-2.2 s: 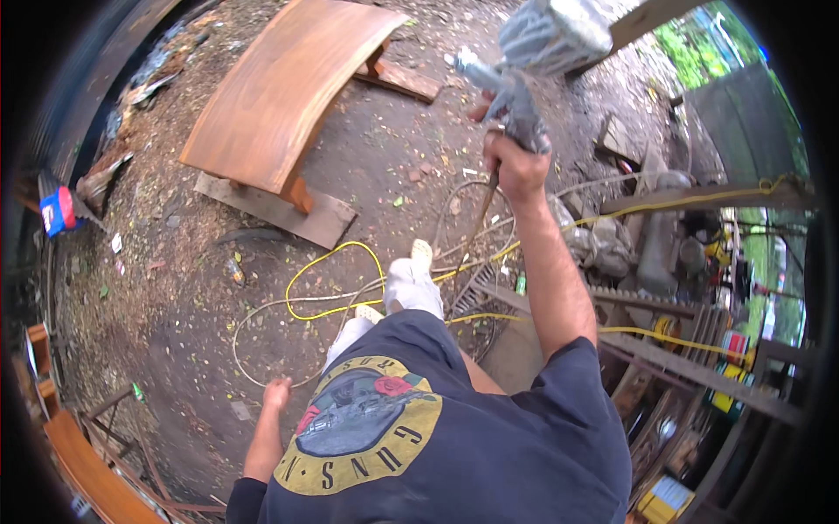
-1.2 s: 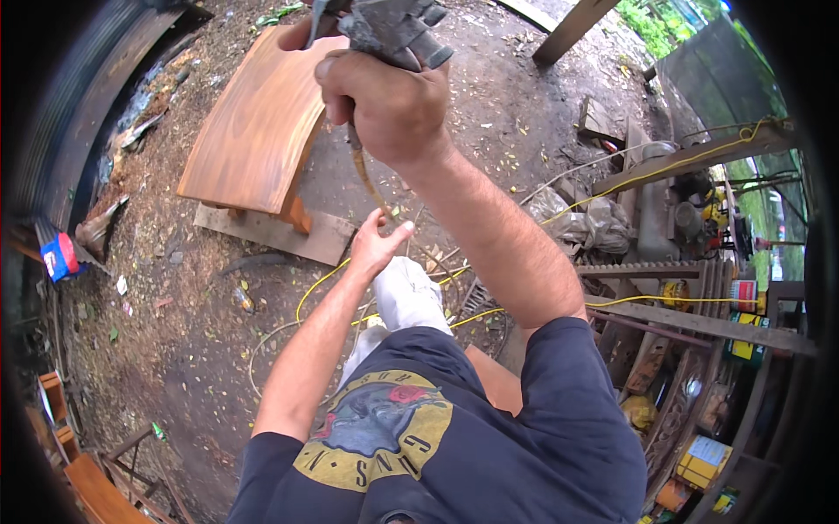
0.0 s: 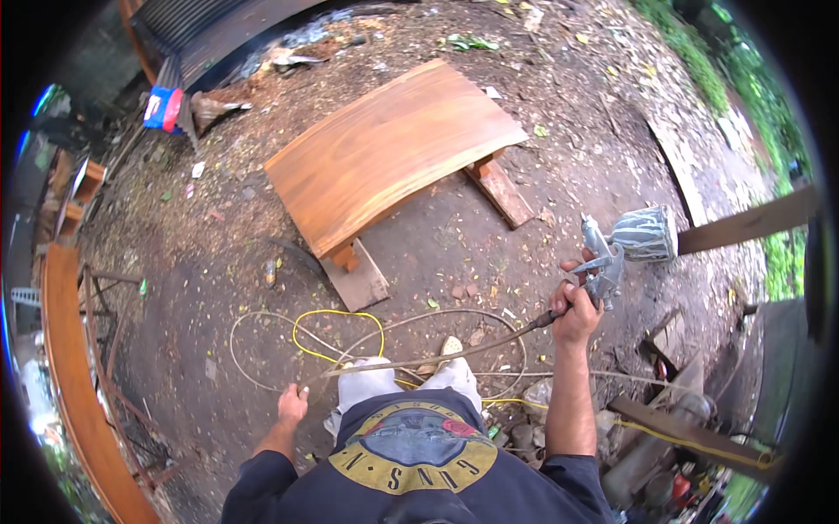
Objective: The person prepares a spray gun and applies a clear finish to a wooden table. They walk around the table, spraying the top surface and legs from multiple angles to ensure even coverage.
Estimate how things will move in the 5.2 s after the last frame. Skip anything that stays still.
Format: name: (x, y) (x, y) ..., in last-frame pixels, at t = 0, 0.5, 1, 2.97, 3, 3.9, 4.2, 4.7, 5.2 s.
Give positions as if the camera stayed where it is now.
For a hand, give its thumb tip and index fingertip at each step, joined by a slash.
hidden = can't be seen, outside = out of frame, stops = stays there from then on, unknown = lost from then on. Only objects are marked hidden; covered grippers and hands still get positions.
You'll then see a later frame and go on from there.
metal spray gun with paint cup: (613, 255) (572, 225) (560, 217) (464, 265) (464, 266) (465, 267) (420, 278) (434, 252) (511, 204)
long beige air hose: (426, 360) (438, 341) (462, 330) (457, 318) (458, 317) (477, 326) (462, 340) (471, 325) (518, 270)
left hand: (306, 391)/(299, 392) (343, 401)/(335, 410) (388, 400)/(385, 408) (435, 344)/(426, 353) (437, 343)/(427, 353) (445, 352)/(443, 357) (438, 382)/(436, 385) (441, 363)/(439, 361) (457, 328)/(454, 327)
right hand: (572, 290)/(585, 252) (547, 265)/(553, 226) (548, 258)/(545, 226) (478, 281)/(469, 274) (477, 282)/(468, 275) (479, 284)/(470, 277) (439, 292)/(428, 286) (450, 269)/(447, 265) (509, 225)/(508, 222)

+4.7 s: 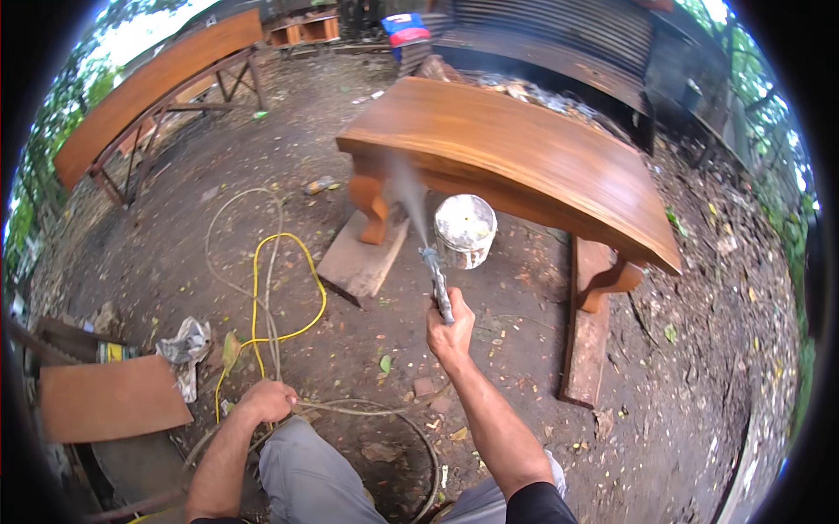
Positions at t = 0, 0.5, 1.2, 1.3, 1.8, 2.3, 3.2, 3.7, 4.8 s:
metal spray gun with paint cup: (443, 259) (601, 322) (671, 383) (662, 376) (592, 330) (457, 281) (527, 307) (641, 366) (643, 385)
long beige air hose: (374, 413) (520, 427) (503, 436) (496, 439) (442, 417) (356, 402) (408, 419) (495, 438) (495, 447)
left hand: (292, 401)/(296, 401) (358, 397)/(361, 395) (405, 402)/(407, 397) (397, 401)/(399, 396) (335, 389)/(339, 386) (275, 401)/(278, 397) (311, 396)/(315, 392) (401, 397)/(407, 391) (455, 392)/(457, 379)
right hand: (436, 307)/(439, 298) (572, 349)/(575, 344) (639, 397)/(643, 390) (632, 392)/(637, 386) (564, 353)/(569, 352) (440, 317)/(444, 309) (509, 345)/(513, 338) (616, 384)/(617, 383) (608, 412)/(619, 391)

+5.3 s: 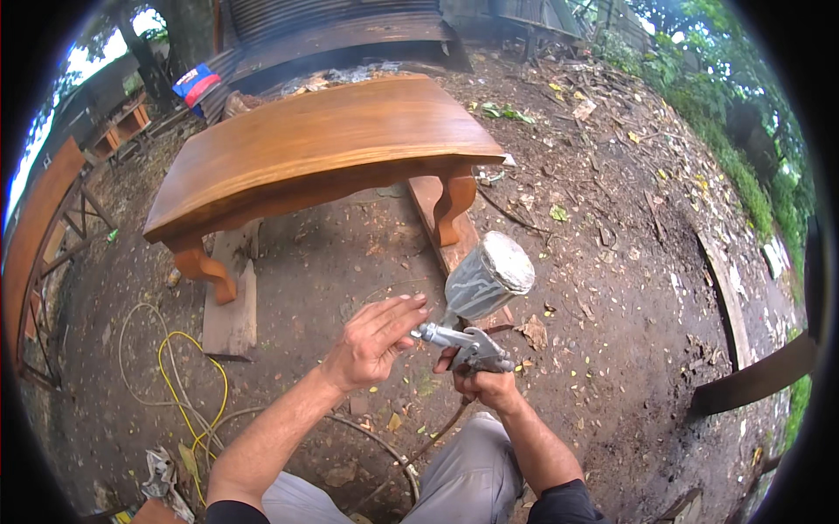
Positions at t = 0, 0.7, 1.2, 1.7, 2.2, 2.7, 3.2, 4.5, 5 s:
metal spray gun with paint cup: (475, 321) (475, 321) (568, 246) (516, 266) (499, 294) (479, 282) (499, 256) (440, 279) (461, 234)
long beige air hose: (419, 452) (418, 457) (425, 390) (410, 398) (399, 423) (401, 424) (400, 398) (339, 415) (333, 383)
left hand: (413, 342)/(425, 310) (420, 339)/(422, 326) (357, 453)/(349, 451) (306, 445)/(293, 451) (295, 455)/(282, 455) (303, 457)/(288, 456) (304, 451)/(290, 450) (239, 442)/(231, 444) (245, 431)/(236, 432)
right hand: (470, 381)/(445, 340) (464, 379)/(451, 346) (531, 298)/(538, 258) (499, 300)/(495, 289) (484, 322)/(483, 315) (471, 310)/(476, 302) (482, 285)/(484, 280) (421, 304)/(427, 297) (436, 258)/(444, 251)

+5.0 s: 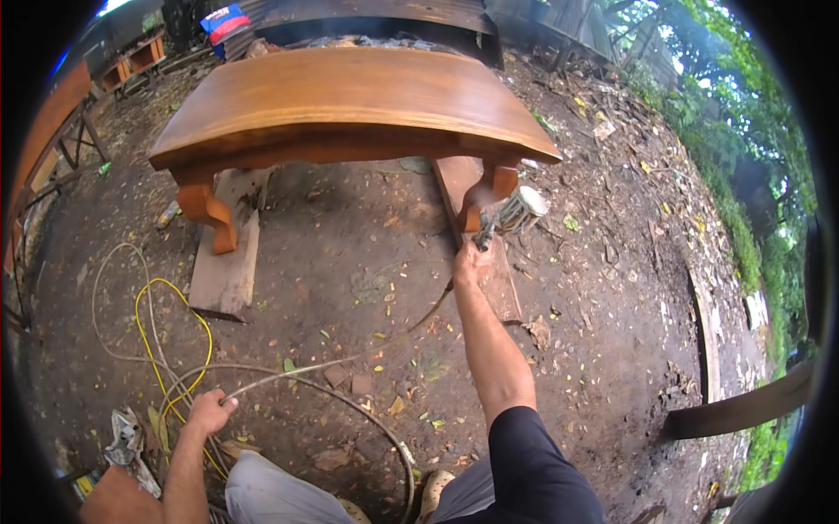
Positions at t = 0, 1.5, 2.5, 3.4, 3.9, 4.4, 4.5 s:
metal spray gun with paint cup: (501, 223) (482, 209) (346, 248) (301, 244) (291, 242) (278, 215) (267, 232)
long beige air hose: (347, 359) (346, 351) (318, 425) (317, 429) (313, 429) (282, 414) (277, 422)
left hand: (235, 404)/(223, 404) (251, 409)/(243, 409) (241, 456)/(234, 457) (232, 477)/(225, 478) (232, 478)/(224, 479) (224, 481)/(215, 481) (214, 489)/(201, 487)
right hand: (472, 242)/(480, 236) (457, 234)/(465, 224) (347, 290)/(336, 278) (304, 276)/(305, 270) (298, 275)/(297, 269) (283, 266)/(269, 247) (273, 282)/(259, 261)

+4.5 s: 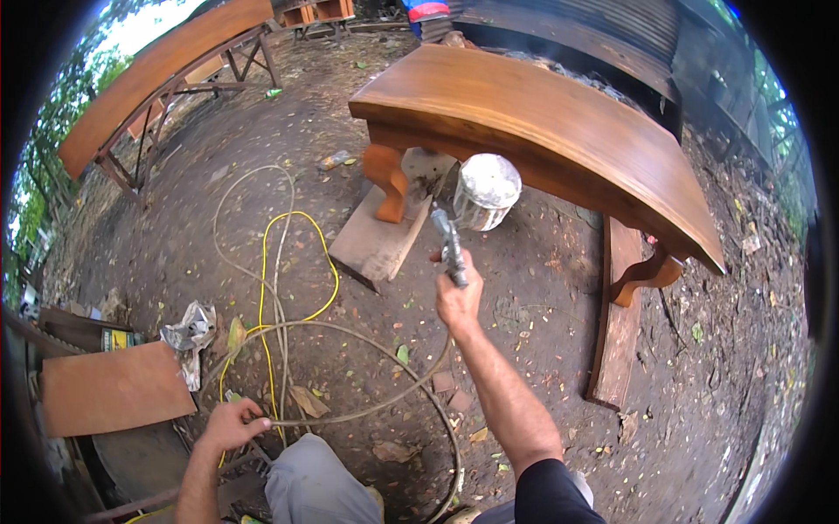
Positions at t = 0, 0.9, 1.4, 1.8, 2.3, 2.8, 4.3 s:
metal spray gun with paint cup: (461, 229) (406, 255) (412, 251) (433, 214) (613, 197) outside (274, 1)
long beige air hose: (380, 406) (340, 427) (342, 425) (327, 392) (265, 494) (75, 368) (180, 73)
left hand: (268, 427)/(254, 418) (230, 428)/(217, 416) (233, 430)/(220, 416) (242, 422)/(230, 405) (174, 439)/(171, 424) (102, 295)/(104, 281) (196, 85)/(202, 83)
right hand: (447, 278)/(442, 252) (390, 283)/(397, 285) (395, 284)/(402, 279) (412, 263)/(411, 233) (569, 321)/(546, 238) outside (240, 20)/(262, 12)

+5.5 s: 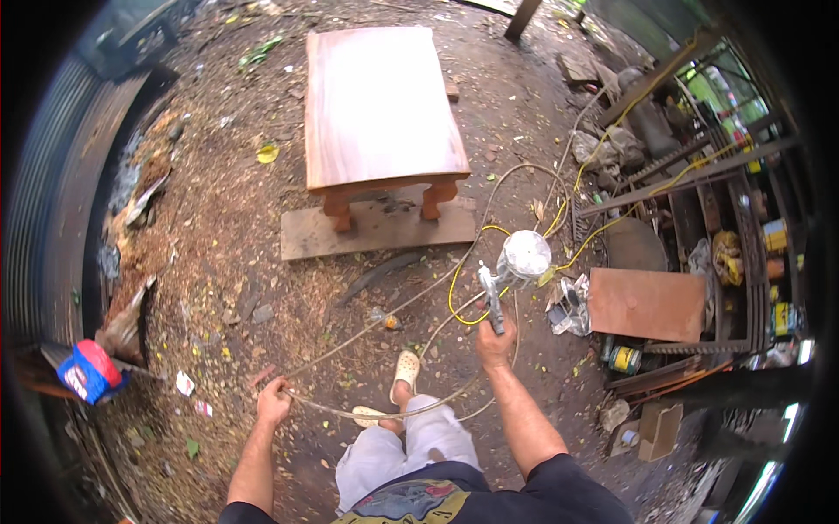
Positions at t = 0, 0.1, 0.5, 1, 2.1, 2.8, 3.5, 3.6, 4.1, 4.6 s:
metal spray gun with paint cup: (502, 280) (489, 270) (470, 242) (460, 235) (458, 242) (446, 252) (475, 253) (480, 249) (478, 253) (457, 266)
long beige air hose: (393, 415) (381, 406) (382, 340) (379, 323) (375, 329) (368, 339) (377, 333) (377, 333) (376, 335) (367, 352)
left hand: (291, 393)/(288, 388) (285, 384)/(282, 378) (304, 331)/(297, 330) (314, 300)/(309, 300) (307, 310)/(305, 308) (304, 316)/(300, 313) (308, 318)/(304, 313) (309, 319)/(306, 314) (310, 316)/(306, 313) (304, 313)/(301, 308)
right hand: (486, 320)/(487, 302) (476, 306)/(478, 289) (456, 270)/(460, 256) (447, 258)/(447, 247) (444, 259)/(446, 254) (435, 268)/(440, 262) (457, 271)/(457, 261) (462, 268)/(462, 259) (459, 271)/(457, 261) (442, 285)/(440, 278)

